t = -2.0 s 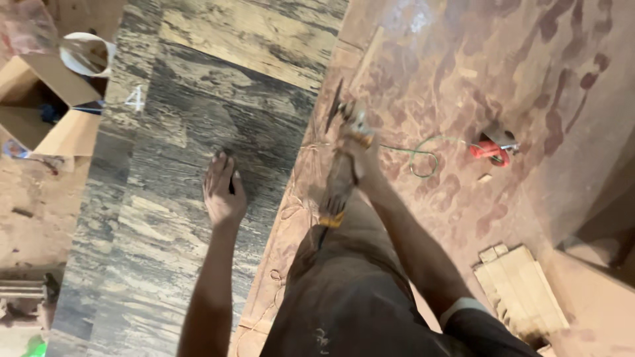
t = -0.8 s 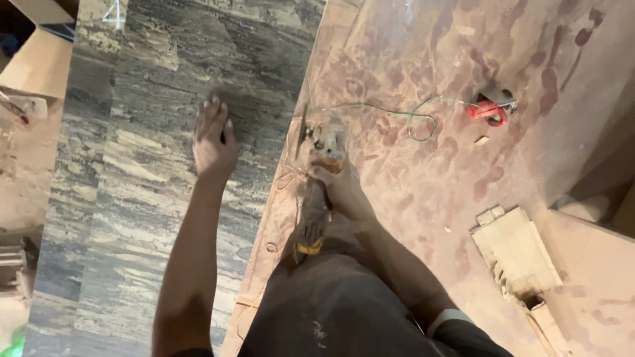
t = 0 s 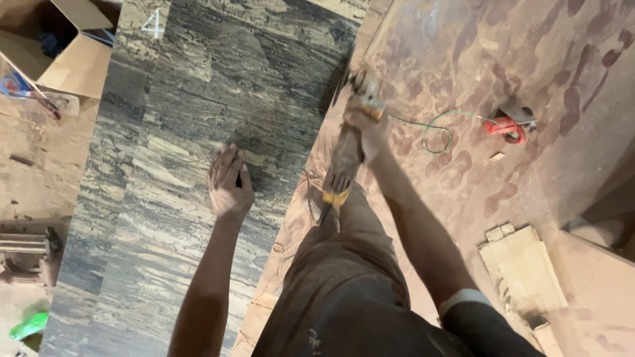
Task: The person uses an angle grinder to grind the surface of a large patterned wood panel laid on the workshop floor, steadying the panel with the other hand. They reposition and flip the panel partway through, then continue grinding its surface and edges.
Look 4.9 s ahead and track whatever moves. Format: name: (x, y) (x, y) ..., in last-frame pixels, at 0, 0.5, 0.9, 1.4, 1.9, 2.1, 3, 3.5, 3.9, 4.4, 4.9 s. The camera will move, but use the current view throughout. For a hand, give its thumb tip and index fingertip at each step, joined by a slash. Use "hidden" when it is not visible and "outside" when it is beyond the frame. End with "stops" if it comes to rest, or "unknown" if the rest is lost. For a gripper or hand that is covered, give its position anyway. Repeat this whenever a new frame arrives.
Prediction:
yellow angle grinder: (352, 141) (351, 156) (360, 121) (321, 229) (354, 136) (347, 137) (353, 136) (317, 226) (331, 210) (323, 202) (307, 274)
left hand: (241, 165)/(242, 153) (238, 165)/(237, 154) (237, 166)/(234, 154) (238, 158)/(237, 149) (231, 191)/(231, 176) (231, 192)/(231, 178) (229, 194)/(230, 180) (233, 190)/(233, 176) (227, 222)/(224, 207) (225, 223)/(225, 209) (224, 233)/(225, 221)
right hand: (348, 113)/(355, 98) (350, 138)/(362, 120) (358, 99)/(363, 85) (320, 213)/(326, 200) (353, 113)/(357, 98) (342, 114)/(364, 96) (349, 108)/(360, 97) (312, 212)/(329, 187) (327, 189)/(336, 173) (319, 185)/(335, 166) (306, 258)/(318, 236)

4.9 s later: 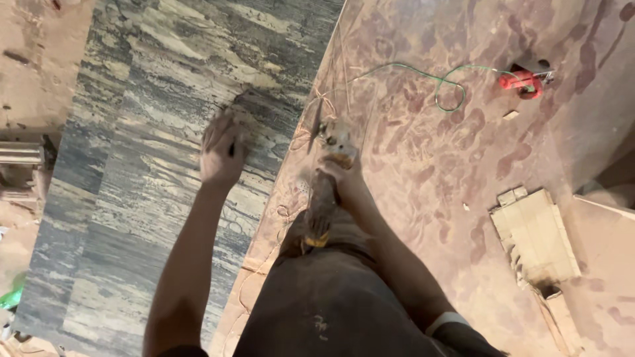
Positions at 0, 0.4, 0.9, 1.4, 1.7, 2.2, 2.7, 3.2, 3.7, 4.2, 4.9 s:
yellow angle grinder: (326, 184) (358, 92) (326, 153) (305, 226) (331, 154) (322, 163) (322, 189) (323, 157) (295, 243) (315, 181) (288, 251)
left hand: (237, 137)/(238, 124) (223, 161)/(222, 148) (226, 159)/(225, 145) (225, 172)/(228, 159) (217, 197)/(217, 184) (217, 199)/(216, 186) (215, 201)/(215, 188) (214, 199)/(215, 189) (217, 197)/(217, 189) (207, 231)/(205, 218) (209, 228)/(208, 216)
right hand: (327, 164)/(339, 144) (361, 65)/(359, 56) (323, 132)/(337, 114) (301, 205)/(315, 184) (330, 131)/(333, 121) (317, 147)/(341, 127) (320, 168)/(339, 148) (320, 139)/(336, 125) (293, 225)/(305, 206) (316, 158)/(315, 152) (283, 234)/(299, 212)

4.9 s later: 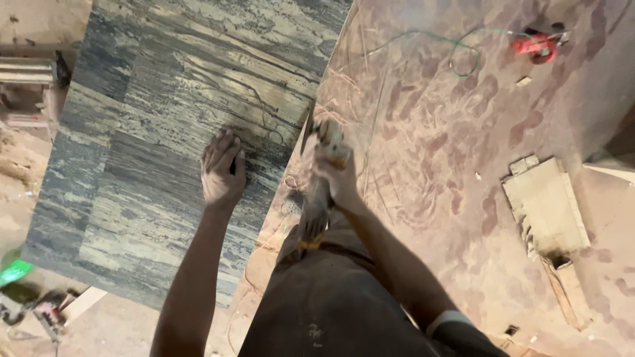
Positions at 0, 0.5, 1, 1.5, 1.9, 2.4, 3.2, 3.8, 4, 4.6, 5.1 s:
yellow angle grinder: (320, 184) (351, 116) (326, 161) (320, 210) (338, 130) (318, 189) (332, 148) (311, 219) (326, 177) (310, 203) (301, 251)
left hand: (239, 153)/(238, 140) (226, 181)/(225, 168) (227, 181)/(226, 167) (224, 192)/(221, 177) (219, 199)/(217, 186) (222, 200)/(218, 186) (221, 200)/(218, 187) (220, 202)/(216, 191) (219, 203)/(215, 192) (219, 197)/(219, 185) (217, 224)/(215, 209)
right hand: (317, 165)/(332, 144) (351, 89)/(352, 83) (321, 141)/(341, 123) (315, 186)/(320, 173) (336, 104)/(335, 97) (314, 171)/(325, 155) (331, 123)/(333, 113) (308, 201)/(320, 179) (325, 160)/(341, 142) (307, 186)/(319, 167) (298, 231)/(301, 218)

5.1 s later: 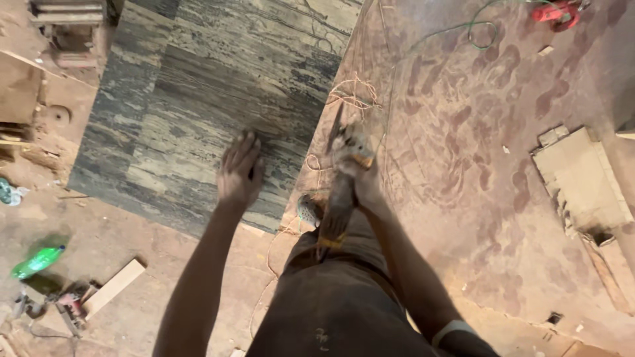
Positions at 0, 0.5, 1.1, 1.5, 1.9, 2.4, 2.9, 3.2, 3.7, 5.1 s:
yellow angle grinder: (344, 185) (358, 104) (339, 184) (358, 108) (331, 188) (348, 164) (350, 122) (330, 192) (353, 131) (337, 163)
left hand: (259, 156)/(258, 140) (252, 171)/(251, 156) (250, 172)/(248, 158) (250, 171)/(249, 158) (250, 168)/(250, 155) (249, 166)/(249, 154) (249, 169)/(248, 158) (248, 170)/(247, 159) (246, 167)/(246, 157) (246, 186)/(250, 173)
right hand: (341, 164)/(343, 152) (357, 80)/(359, 71) (337, 162)/(352, 145) (357, 86)/(360, 78) (328, 169)/(346, 149) (346, 143)/(348, 135) (347, 97)/(358, 85) (327, 173)/(341, 153) (350, 111)/(355, 100) (334, 139)/(334, 133)

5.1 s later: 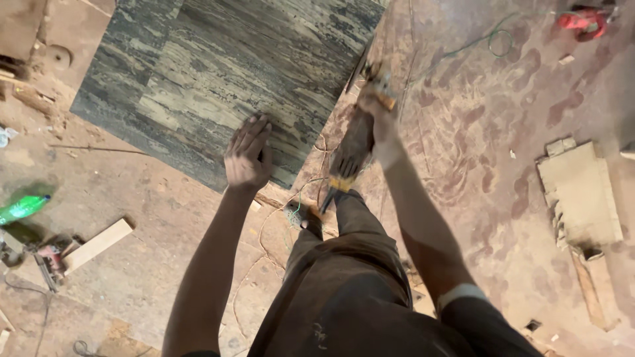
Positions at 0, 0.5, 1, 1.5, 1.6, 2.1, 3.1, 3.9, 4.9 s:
yellow angle grinder: (360, 129) (338, 198) (341, 203) (343, 162) (351, 145) (341, 160) (355, 129) (314, 218) (298, 254)
left hand: (262, 140)/(268, 126) (258, 144)/(262, 130) (312, 229)/(300, 201) (345, 211)/(324, 175) (351, 194)/(328, 155) (343, 208)/(319, 168) (357, 181)/(329, 140) (315, 269)/(291, 229) (300, 303)/(276, 258)
right hand: (361, 101)/(361, 96) (338, 179)/(341, 167) (346, 184)/(344, 178) (345, 145)/(345, 139) (354, 126)/(353, 119) (339, 142)/(351, 127) (354, 114)/(358, 103) (310, 206)/(314, 198) (296, 239)/(307, 227)

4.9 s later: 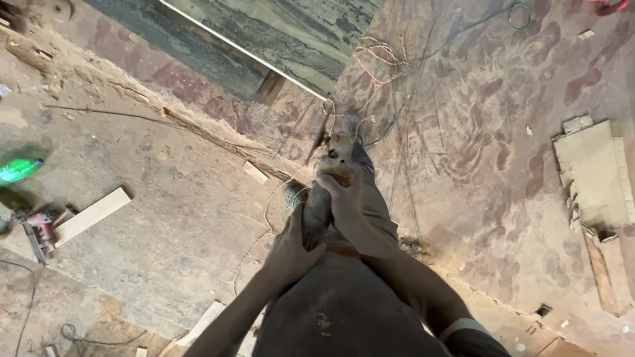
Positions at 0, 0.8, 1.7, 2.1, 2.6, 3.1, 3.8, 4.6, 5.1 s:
yellow angle grinder: (324, 191) (325, 179) (368, 98) (339, 154) (328, 174) (356, 123) (363, 111) (374, 167) (432, 119)
left hand: (326, 243)/(299, 196) (322, 232)/(296, 186) (363, 154)/(338, 109) (338, 204)/(311, 157) (326, 228)/(301, 182) (352, 177)/(328, 128) (361, 166)/(335, 117) (356, 229)/(340, 170) (403, 189)/(397, 140)
right hand: (323, 176)/(334, 164) (323, 163)/(334, 151) (370, 82)/(369, 75) (340, 139)/(346, 129) (323, 160)/(327, 155) (354, 105)/(363, 97) (361, 96)/(372, 87) (377, 152)/(386, 141) (438, 91)/(440, 81)

